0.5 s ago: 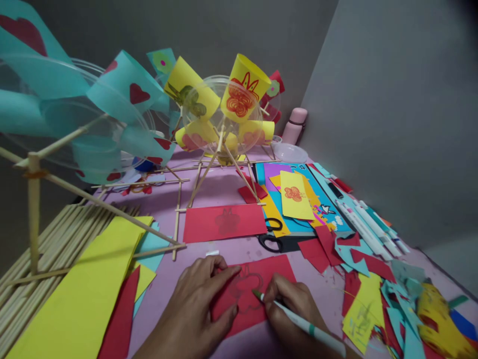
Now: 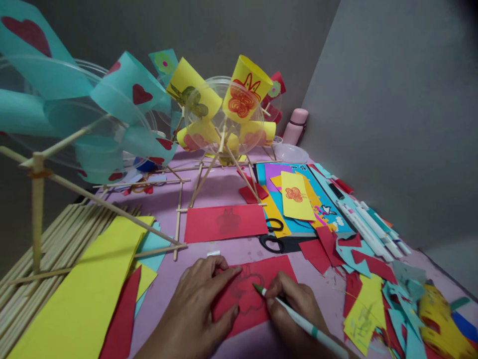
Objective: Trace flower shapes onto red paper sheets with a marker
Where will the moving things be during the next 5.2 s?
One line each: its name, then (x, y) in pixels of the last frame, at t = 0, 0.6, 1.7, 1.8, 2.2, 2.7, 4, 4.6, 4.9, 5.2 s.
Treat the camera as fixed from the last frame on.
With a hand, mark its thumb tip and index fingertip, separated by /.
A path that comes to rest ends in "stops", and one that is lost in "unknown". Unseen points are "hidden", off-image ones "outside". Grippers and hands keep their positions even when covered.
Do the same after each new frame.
right hand: (272, 304)/(274, 307) (269, 298)/(261, 305) (272, 295)/(269, 298) (273, 295)/(271, 297) (275, 296)/(274, 299) (277, 300)/(278, 304) (271, 307)/(271, 310) (270, 298)/(271, 305) (265, 298)/(264, 300) (265, 298)/(263, 301)

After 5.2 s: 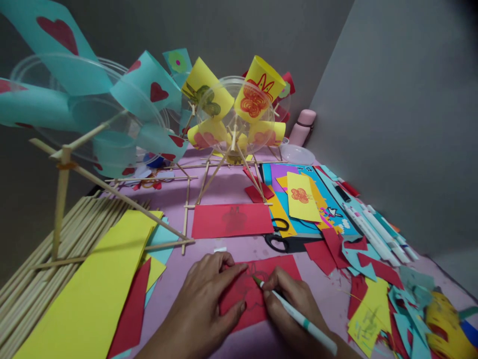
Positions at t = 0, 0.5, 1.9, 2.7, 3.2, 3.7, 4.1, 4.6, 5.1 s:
white marker with green tip: (294, 312) (291, 304) (287, 310) (297, 308) (297, 308) (298, 307) (297, 306) (302, 307) (304, 310)
right hand: (270, 294)/(269, 297) (268, 292)/(268, 293) (264, 297)/(263, 302) (274, 300)/(271, 302) (272, 296)/(270, 297) (273, 294)/(271, 297) (274, 294)/(272, 297) (278, 292)/(278, 294) (281, 297)/(279, 299)

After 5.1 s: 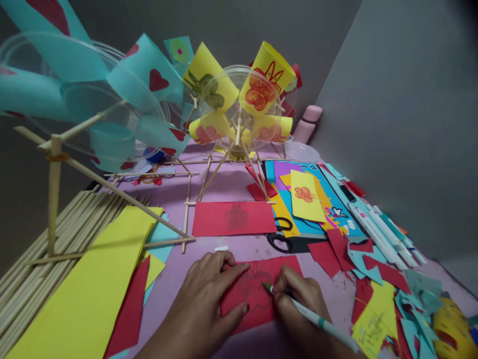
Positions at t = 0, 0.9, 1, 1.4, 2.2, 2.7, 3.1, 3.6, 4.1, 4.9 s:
white marker with green tip: (308, 313) (299, 313) (298, 314) (296, 316) (301, 315) stops
right hand: (284, 299)/(282, 301) (275, 298)/(274, 301) (274, 297)/(272, 300) (271, 299)/(269, 303) (277, 299)/(275, 303) (280, 295)/(278, 303) (278, 303)/(277, 307) (276, 297)/(271, 302) (280, 300)/(280, 305) (279, 304)/(277, 308)

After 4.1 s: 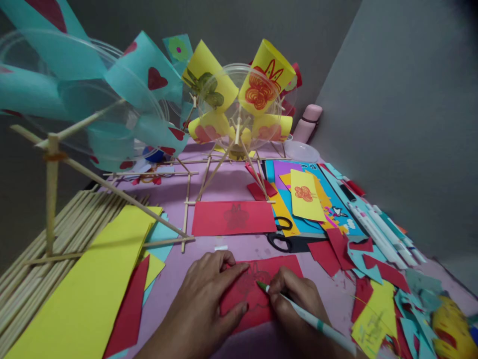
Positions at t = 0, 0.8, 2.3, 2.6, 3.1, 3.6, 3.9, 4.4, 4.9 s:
white marker with green tip: (304, 314) (301, 315) (299, 312) (293, 309) (292, 306) (317, 299) (313, 303) (306, 303) (308, 304)
right hand: (279, 300)/(279, 305) (279, 303)/(277, 307) (268, 301)/(273, 306) (267, 297)/(269, 301) (268, 299)/(266, 302) (285, 284)/(288, 290) (283, 288)/(285, 296) (282, 290)/(280, 294) (283, 292)/(281, 297)

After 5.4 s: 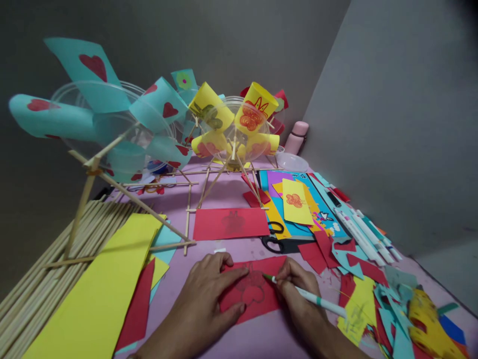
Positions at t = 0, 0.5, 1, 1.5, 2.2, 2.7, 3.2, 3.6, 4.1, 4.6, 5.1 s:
white marker with green tip: (306, 295) (308, 296) (293, 314) (291, 315) (288, 317) (288, 319) (290, 319) (291, 316) (295, 310) stops
right hand: (282, 283)/(283, 288) (281, 284)/(283, 290) (270, 301)/(270, 308) (269, 302)/(267, 307) (266, 306)/(264, 309) (265, 308)/(266, 313) (267, 312)/(268, 321) (270, 314)/(271, 319) (272, 309)/(271, 310) (273, 308)/(272, 308) (271, 302)/(270, 306)

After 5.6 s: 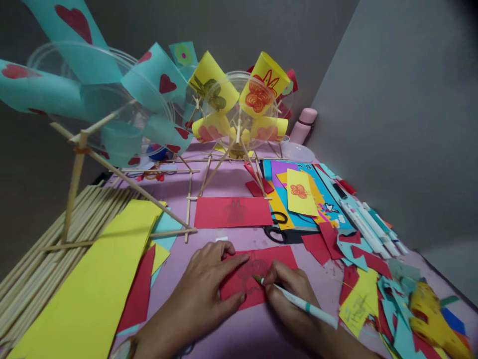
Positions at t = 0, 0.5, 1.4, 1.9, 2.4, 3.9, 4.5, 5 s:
white marker with green tip: (296, 300) (302, 298) (308, 298) (308, 299) (303, 302) (294, 311) (290, 314) (288, 316)
right hand: (271, 291)/(271, 294) (278, 288)/(277, 293) (283, 291)/(284, 297) (282, 291)/(282, 300) (276, 296)/(276, 301) (269, 289)/(270, 300) (265, 290)/(266, 304) (265, 294)/(265, 307)

